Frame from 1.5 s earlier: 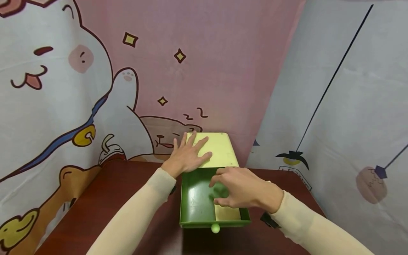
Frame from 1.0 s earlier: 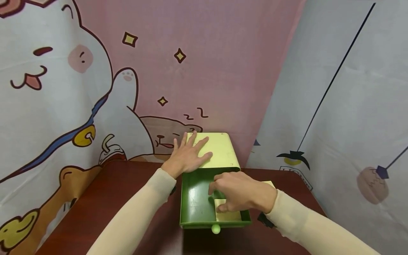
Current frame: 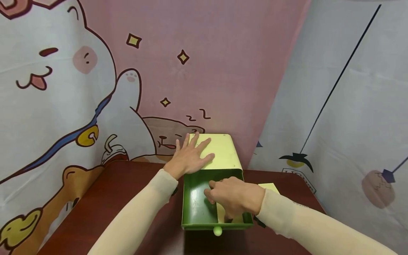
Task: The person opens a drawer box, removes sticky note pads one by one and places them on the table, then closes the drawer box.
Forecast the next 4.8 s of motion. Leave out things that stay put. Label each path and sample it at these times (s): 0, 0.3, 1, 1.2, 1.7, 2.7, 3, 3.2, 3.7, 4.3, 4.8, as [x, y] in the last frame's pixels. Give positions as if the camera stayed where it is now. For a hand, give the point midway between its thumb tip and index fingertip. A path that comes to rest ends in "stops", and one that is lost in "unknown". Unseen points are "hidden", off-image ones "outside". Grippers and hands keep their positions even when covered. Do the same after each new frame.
yellow sticky note pad: [224, 212] [224, 212] [224, 210] [223, 206] [222, 203] [220, 204] [219, 202] [218, 200] [218, 199] [219, 198] [224, 194]
right hand: [225, 215] [225, 216] [224, 212] [223, 209] [225, 207] [220, 208] [219, 207] [219, 205] [218, 204] [218, 203] [220, 196]

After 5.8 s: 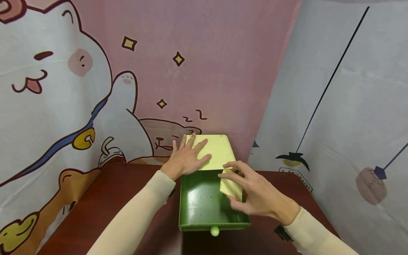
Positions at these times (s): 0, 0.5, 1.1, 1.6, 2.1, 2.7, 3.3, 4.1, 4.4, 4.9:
yellow sticky note pad: [231, 186] [236, 183] [242, 180] [246, 178] [250, 177] [254, 178] [259, 182] [266, 188] [269, 191] [272, 196]
right hand: [229, 188] [234, 183] [241, 179] [245, 178] [249, 176] [254, 176] [260, 180] [268, 186] [271, 189] [274, 198]

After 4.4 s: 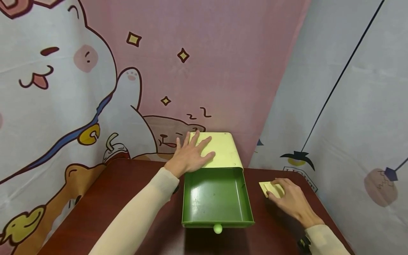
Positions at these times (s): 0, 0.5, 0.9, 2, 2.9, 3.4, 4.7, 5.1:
yellow sticky note pad: [273, 191] [276, 196] [276, 199] [276, 205] [278, 205] [284, 211] stops
right hand: [275, 189] [278, 197] [279, 200] [279, 204] [278, 201] [274, 193] [256, 197] [244, 207]

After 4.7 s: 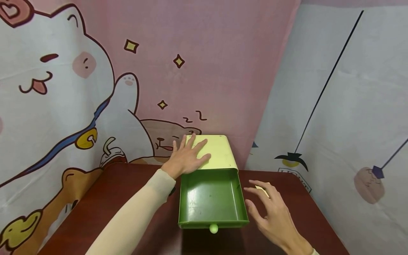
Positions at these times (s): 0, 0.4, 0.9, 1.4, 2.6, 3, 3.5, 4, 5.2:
green drawer with round knob: [212, 198] [212, 198] [212, 198] [212, 198] [211, 197] [211, 195] [211, 190] [210, 185] [209, 177]
right hand: [250, 196] [238, 205] [222, 224] [214, 233] [214, 231] [215, 224] [215, 210] [214, 200] [211, 182]

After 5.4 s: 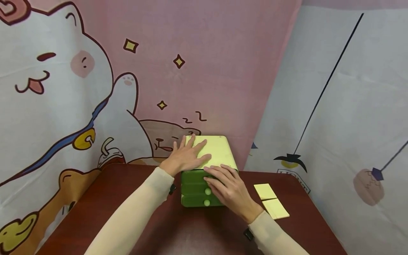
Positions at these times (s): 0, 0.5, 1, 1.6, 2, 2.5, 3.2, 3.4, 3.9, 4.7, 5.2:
right hand: [211, 181] [212, 180] [211, 180] [211, 182] [212, 187] [213, 196] [210, 194] [211, 192] [211, 192] [211, 198] [213, 201]

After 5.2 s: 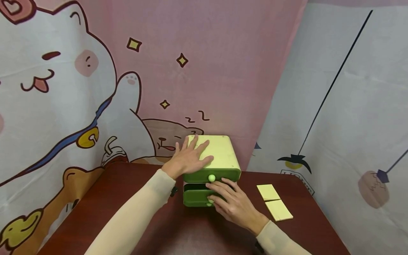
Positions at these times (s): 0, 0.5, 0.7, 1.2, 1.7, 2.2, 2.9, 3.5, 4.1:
green drawer with round knob: [210, 193] [210, 194] [210, 196] [210, 198] [209, 199] [210, 202] [210, 205] [210, 207] [211, 210]
right hand: [215, 202] [216, 205] [216, 207] [216, 212] [215, 216] [215, 222] [214, 230] [214, 235] [216, 243]

